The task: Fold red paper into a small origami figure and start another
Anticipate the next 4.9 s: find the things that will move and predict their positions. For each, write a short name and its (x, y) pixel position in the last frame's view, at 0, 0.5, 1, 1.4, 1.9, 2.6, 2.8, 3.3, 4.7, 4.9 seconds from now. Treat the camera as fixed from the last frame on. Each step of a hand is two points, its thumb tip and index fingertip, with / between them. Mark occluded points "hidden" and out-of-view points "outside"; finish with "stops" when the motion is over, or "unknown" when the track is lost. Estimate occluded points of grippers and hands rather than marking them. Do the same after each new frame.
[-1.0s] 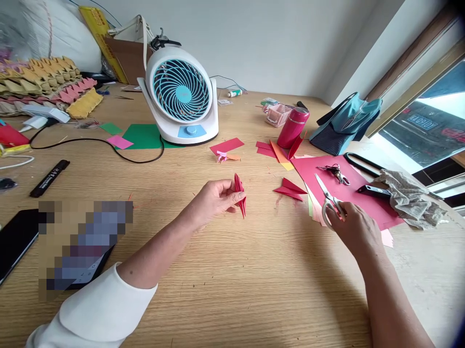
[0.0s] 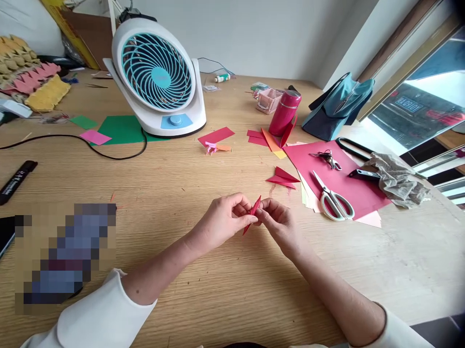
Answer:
small red origami figure: (253, 214) (253, 214) (256, 214) (254, 216) (257, 213) (251, 214) (246, 216) (243, 221) (241, 232) (241, 232)
left hand: (259, 218)/(253, 217) (259, 217)/(249, 221) (258, 220)/(252, 223) (253, 221)/(244, 227) (258, 220)/(254, 221) (252, 216)/(246, 220) (246, 220)/(241, 219) (242, 223)/(238, 225) (233, 242)/(240, 240) (233, 241)/(239, 241)
right hand: (254, 208)/(257, 214) (255, 212)/(256, 216) (255, 212)/(259, 217) (252, 216)/(258, 222) (255, 212)/(259, 217) (254, 213)/(256, 216) (251, 214)/(255, 218) (250, 219)/(251, 224) (249, 232)/(250, 234) (249, 232)/(250, 234)

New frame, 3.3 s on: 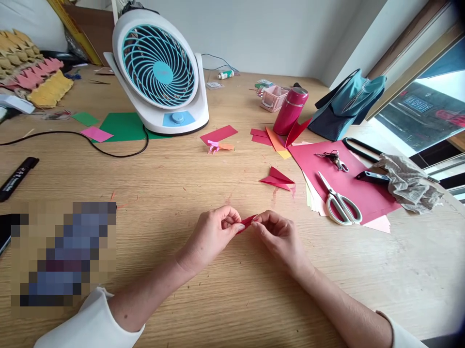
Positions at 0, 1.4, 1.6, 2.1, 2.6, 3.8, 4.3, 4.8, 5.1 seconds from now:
small red origami figure: (246, 223) (243, 235) stops
left hand: (244, 225)/(240, 227) (234, 245)/(241, 242) (235, 244)/(241, 243) (233, 245)/(241, 243) (234, 244)/(243, 242) (233, 245)/(240, 244) (233, 245)/(241, 244) (236, 242)/(240, 245) (237, 239)/(240, 243)
right hand: (252, 222)/(253, 227) (251, 234)/(252, 236) (251, 234)/(252, 236) (251, 233)/(253, 236) (256, 227)/(254, 231) (251, 233)/(253, 236) (252, 233)/(251, 237) (254, 239)/(250, 246) (254, 244)/(249, 249)

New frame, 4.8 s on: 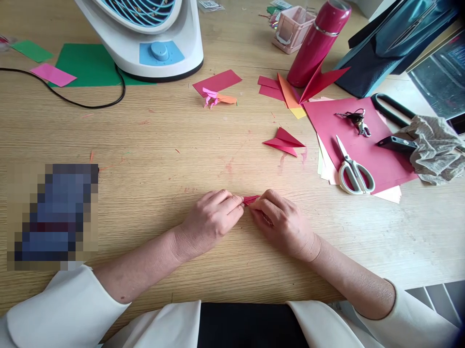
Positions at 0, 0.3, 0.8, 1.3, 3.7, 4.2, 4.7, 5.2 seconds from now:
small red origami figure: (248, 200) (247, 200) (248, 200) (249, 199) (248, 220) (243, 216) stops
left hand: (237, 209)/(241, 212) (238, 206)/(241, 211) (239, 207)/(246, 207) (237, 212)/(247, 204) (245, 231)/(247, 225) (235, 224)/(248, 214) (233, 224)/(248, 216) (232, 231)/(246, 216)
right hand: (256, 207)/(252, 213) (257, 211)/(251, 216) (255, 217)/(249, 214) (252, 219)/(248, 211) outside/(180, 328) (261, 228)/(246, 213) (261, 227)/(246, 210) (256, 225)/(246, 213)

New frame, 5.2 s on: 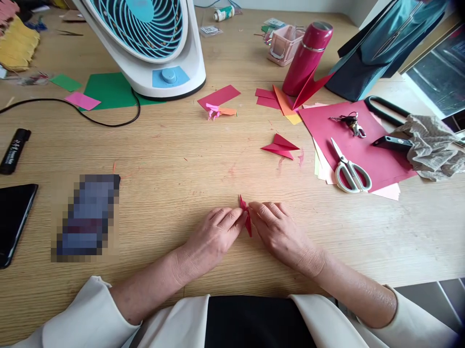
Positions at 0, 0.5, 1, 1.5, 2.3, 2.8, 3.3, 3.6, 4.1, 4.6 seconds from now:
left hand: (235, 228)/(247, 215) (232, 225)/(246, 216) (235, 229)/(248, 218) (236, 227)/(247, 219) (244, 201)/(249, 201) (244, 204)/(243, 206) (244, 204)/(242, 207) (248, 205)/(244, 209) (248, 207)/(245, 211) (244, 211)/(245, 216)

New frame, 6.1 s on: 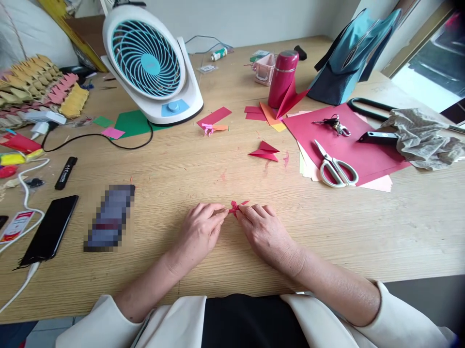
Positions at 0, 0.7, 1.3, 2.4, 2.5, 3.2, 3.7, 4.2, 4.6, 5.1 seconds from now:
small red origami figure: (235, 207) (245, 201) (231, 174) (236, 184) (237, 184) (235, 187) (232, 185) stops
left hand: (220, 218)/(231, 213) (237, 200)/(234, 206) (225, 172)/(225, 178) (231, 183)/(231, 189) (231, 183)/(229, 190) (236, 184)/(232, 187) (237, 181)/(232, 185) (235, 179)/(230, 184) (234, 179)/(229, 185) (240, 184)/(233, 188)
right hand: (245, 224)/(236, 212) (249, 205)/(250, 196) (227, 177)/(233, 189) (233, 186)/(237, 192) (233, 186)/(237, 192) (228, 190)/(236, 196) (229, 185)/(234, 194) (230, 183)/(235, 195) (226, 187)/(232, 194) (227, 190)/(234, 195)

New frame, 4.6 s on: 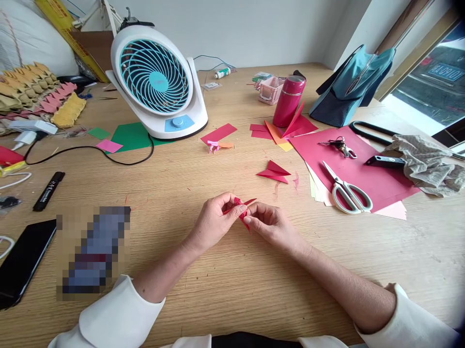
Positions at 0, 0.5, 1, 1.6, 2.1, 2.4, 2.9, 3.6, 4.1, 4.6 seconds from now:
left hand: (248, 207)/(242, 212) (255, 213)/(246, 216) (251, 208)/(244, 213) (255, 216)/(244, 217) (251, 212)/(247, 217) (252, 213)/(246, 217) (253, 215)/(248, 219) (251, 208)/(244, 213) (254, 211)/(246, 217) (252, 212)/(248, 215)
right hand: (241, 218)/(245, 223) (241, 220)/(246, 224) (244, 215)/(250, 225) (246, 215)/(252, 221) (247, 216)/(254, 224) (244, 218)/(252, 223) (246, 219)/(252, 224) (254, 209)/(254, 205) (253, 212)/(250, 212) (254, 210)/(250, 211)

